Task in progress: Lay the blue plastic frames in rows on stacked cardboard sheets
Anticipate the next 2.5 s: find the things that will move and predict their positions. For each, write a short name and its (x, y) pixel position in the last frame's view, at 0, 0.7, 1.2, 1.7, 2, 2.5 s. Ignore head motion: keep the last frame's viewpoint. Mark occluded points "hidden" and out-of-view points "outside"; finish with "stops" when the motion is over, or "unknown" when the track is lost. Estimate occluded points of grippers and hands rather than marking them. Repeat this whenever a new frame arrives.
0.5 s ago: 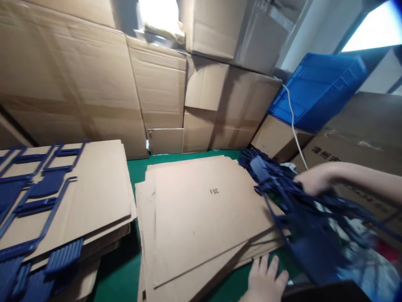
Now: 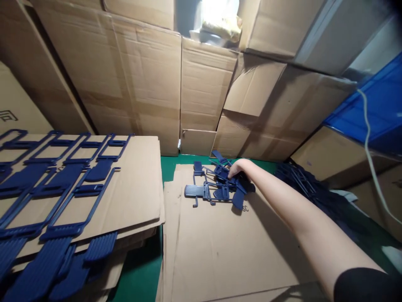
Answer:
bunch of blue plastic frames: hidden (231, 179) (234, 173) (229, 164) stops
blue plastic frame: hidden (211, 200) (192, 178) (180, 173) (176, 171) (170, 164)

